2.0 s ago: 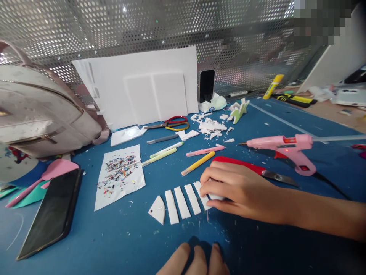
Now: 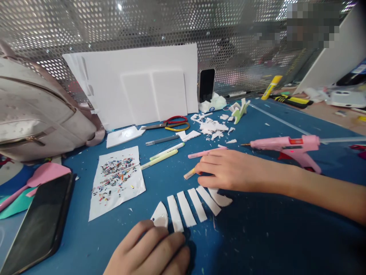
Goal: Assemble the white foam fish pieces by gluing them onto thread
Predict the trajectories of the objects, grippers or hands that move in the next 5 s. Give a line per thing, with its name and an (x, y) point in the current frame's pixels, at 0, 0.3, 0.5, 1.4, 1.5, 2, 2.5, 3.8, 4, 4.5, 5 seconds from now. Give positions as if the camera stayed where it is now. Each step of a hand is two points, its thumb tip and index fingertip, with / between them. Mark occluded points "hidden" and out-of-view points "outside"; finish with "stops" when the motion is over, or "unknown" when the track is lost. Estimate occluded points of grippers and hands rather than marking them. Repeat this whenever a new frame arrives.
white foam fish tail: (219, 198) (219, 198) (221, 200) (230, 205) (230, 204) (221, 198) (217, 193) stops
white foam strip: (209, 200) (209, 200) (209, 200) (215, 208) (216, 208) (208, 200) stops
right hand: (206, 176)/(204, 181) (212, 176)/(204, 182) (215, 177)/(210, 185) (221, 190)/(220, 191) (220, 190)/(220, 192) (225, 189)/(224, 192) (221, 188)/(219, 188) (220, 186)/(218, 187) (221, 186)/(219, 188) (221, 186)/(220, 188) (222, 185)/(223, 189)

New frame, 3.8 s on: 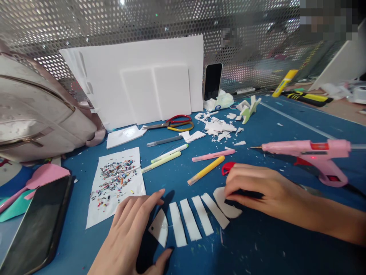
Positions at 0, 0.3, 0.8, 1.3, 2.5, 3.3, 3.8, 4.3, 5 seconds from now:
white foam strip: (215, 210) (215, 210) (215, 210) (215, 210) (222, 216) (229, 216) (234, 218) stops
left hand: (158, 235)/(164, 193) (171, 236)/(173, 189) (179, 239)/(178, 186) (184, 231)/(190, 178) (229, 232)/(224, 169) (224, 225)/(228, 170) unknown
right hand: (230, 197)/(227, 199) (231, 197)/(228, 199) (231, 197)/(229, 199) (231, 197)/(233, 200) (234, 202)/(233, 204) (236, 202)/(236, 204) (236, 198)/(238, 204) (239, 203)/(238, 206) (240, 203)/(236, 206)

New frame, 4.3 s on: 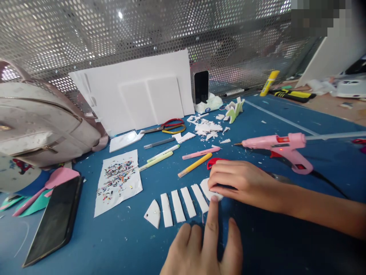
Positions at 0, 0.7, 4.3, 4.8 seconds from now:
pink hot glue gun: (283, 146) (283, 146) (256, 177) (258, 179)
left hand: (224, 251)/(227, 221) outside/(220, 210) (230, 270)/(218, 209) (237, 269)/(218, 210)
right hand: (211, 188)/(213, 191) (212, 188)/(211, 191) (265, 192)/(249, 179) unknown

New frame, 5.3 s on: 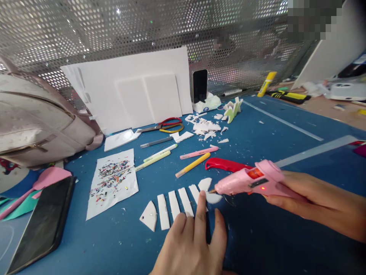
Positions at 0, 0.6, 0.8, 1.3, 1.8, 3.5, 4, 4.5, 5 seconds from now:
pink hot glue gun: (259, 181) (259, 180) (259, 180) (259, 180) (259, 180) (259, 180) (263, 175) (267, 169) (272, 162)
left hand: (242, 274)/(216, 211) (239, 273)/(216, 212) (238, 271)/(216, 212) (245, 274)/(216, 213) (232, 267)/(218, 217) (237, 270)/(221, 221) (236, 268)/(221, 222) stops
right hand: (271, 203)/(254, 180) (269, 201)/(249, 176) (269, 200)/(249, 174) (268, 200)/(248, 175) (268, 200)/(250, 177) (269, 202)/(251, 185) unknown

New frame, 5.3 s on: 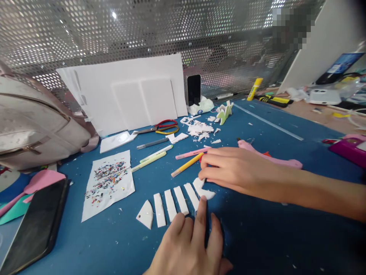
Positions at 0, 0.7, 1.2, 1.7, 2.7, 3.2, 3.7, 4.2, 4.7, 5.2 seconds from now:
left hand: (225, 254)/(214, 215) (227, 253)/(214, 216) (228, 254)/(213, 216) (226, 257)/(212, 216) (227, 253)/(213, 215) (228, 255)/(212, 215) (229, 253)/(212, 215) (231, 253)/(213, 216) (230, 252)/(218, 221) (159, 221)/(151, 190)
right hand: (210, 177)/(210, 184) (198, 181)/(203, 184) (201, 182)/(205, 183) (204, 183)/(208, 184) (206, 183)/(210, 185) stops

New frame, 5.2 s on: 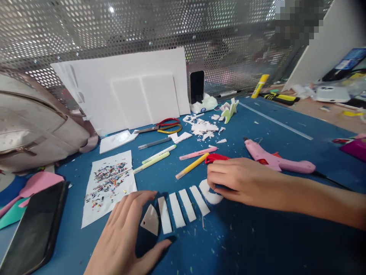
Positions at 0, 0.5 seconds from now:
left hand: (166, 230)/(156, 195) (157, 223)/(150, 194)

